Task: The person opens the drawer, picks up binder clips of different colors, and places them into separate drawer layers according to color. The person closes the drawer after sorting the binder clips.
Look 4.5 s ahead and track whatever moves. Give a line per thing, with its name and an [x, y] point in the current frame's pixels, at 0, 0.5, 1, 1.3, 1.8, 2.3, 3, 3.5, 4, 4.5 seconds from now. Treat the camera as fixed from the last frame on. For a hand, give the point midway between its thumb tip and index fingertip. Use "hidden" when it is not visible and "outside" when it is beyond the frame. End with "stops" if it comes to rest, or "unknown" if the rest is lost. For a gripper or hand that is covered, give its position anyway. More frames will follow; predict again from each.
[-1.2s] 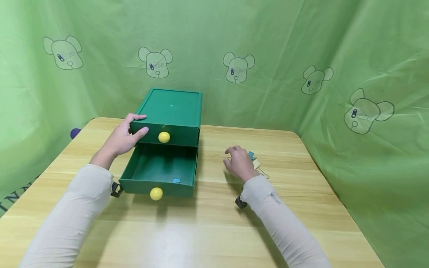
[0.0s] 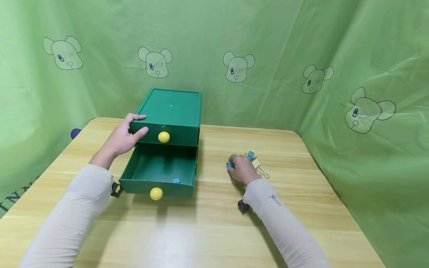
large blue binder clip: [230, 165] [228, 163] [227, 163] [227, 163] [226, 164] [224, 163] [223, 162] [219, 163] stops
right hand: [239, 164] [236, 163] [235, 162] [234, 163] [233, 163] [231, 163] [229, 163] [226, 163] stops

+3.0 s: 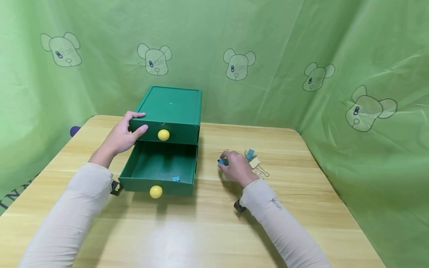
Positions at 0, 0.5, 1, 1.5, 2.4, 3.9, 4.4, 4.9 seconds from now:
large blue binder clip: [223, 161] [220, 161] [218, 162] [217, 162] [215, 159] [197, 158] [185, 159] [180, 166]
right hand: [229, 161] [226, 161] [225, 162] [223, 162] [222, 160] [203, 158] [194, 159] [192, 158]

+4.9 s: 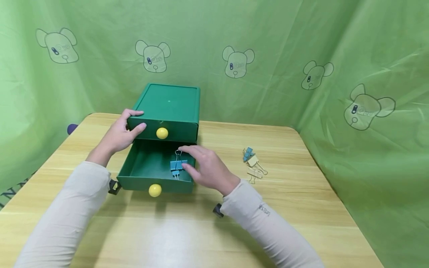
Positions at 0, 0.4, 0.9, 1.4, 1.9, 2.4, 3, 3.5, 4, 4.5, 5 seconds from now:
medium blue binder clip: [248, 154] [248, 154] [248, 154] [248, 154] [248, 153] [248, 154] [250, 153] [248, 151] [240, 148] [237, 147] [241, 150]
right hand: [191, 156] [199, 153] [231, 143] [254, 146] [256, 151] [255, 153] [257, 153] [255, 150] [247, 148] [246, 147] [249, 149]

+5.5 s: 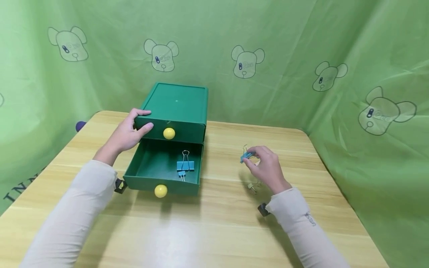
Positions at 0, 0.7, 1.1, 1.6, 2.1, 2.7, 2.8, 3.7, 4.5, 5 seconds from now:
medium blue binder clip: [247, 156] [244, 156] [240, 155] [232, 153] [225, 154] [217, 155] [216, 155] [210, 149] [195, 151] [190, 154]
right hand: [256, 155] [253, 155] [251, 155] [242, 153] [234, 154] [226, 156] [225, 156] [219, 151] [204, 151] [200, 153]

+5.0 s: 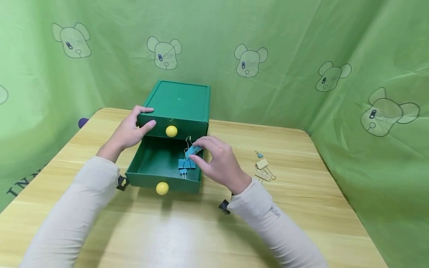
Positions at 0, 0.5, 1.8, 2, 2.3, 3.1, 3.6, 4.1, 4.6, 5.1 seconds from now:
medium blue binder clip: [192, 152] [186, 175] stops
small blue binder clip: [260, 156] [260, 156] hidden hidden hidden [259, 155] [259, 156] [260, 150] [257, 148] [249, 147]
left hand: [165, 116] [159, 116] [149, 129] [156, 122] [160, 120] stops
right hand: [202, 151] [212, 149] [250, 148] [259, 146] [264, 150] [269, 156] [271, 158] [268, 150] [264, 148] [257, 148]

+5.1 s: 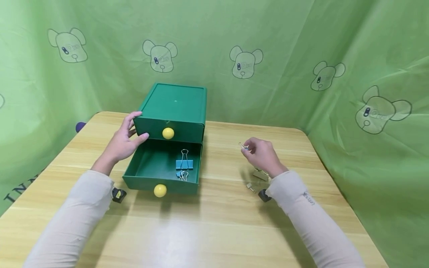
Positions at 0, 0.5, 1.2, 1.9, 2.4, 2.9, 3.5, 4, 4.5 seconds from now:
small blue binder clip: [245, 147] [236, 147] [221, 149] [205, 152] [196, 153] [190, 177] stops
green drawer with yellow knob: [164, 170] [164, 170] [164, 170] [164, 170] [164, 170] [164, 170] [164, 170] [165, 170] [169, 157]
left hand: [156, 124] [156, 123] [157, 123] [156, 124] [156, 124] [155, 125] [145, 152] [146, 151] [152, 145]
right hand: [253, 148] [243, 148] [229, 150] [212, 153] [204, 153] [203, 153] [213, 158] [210, 160] [212, 151]

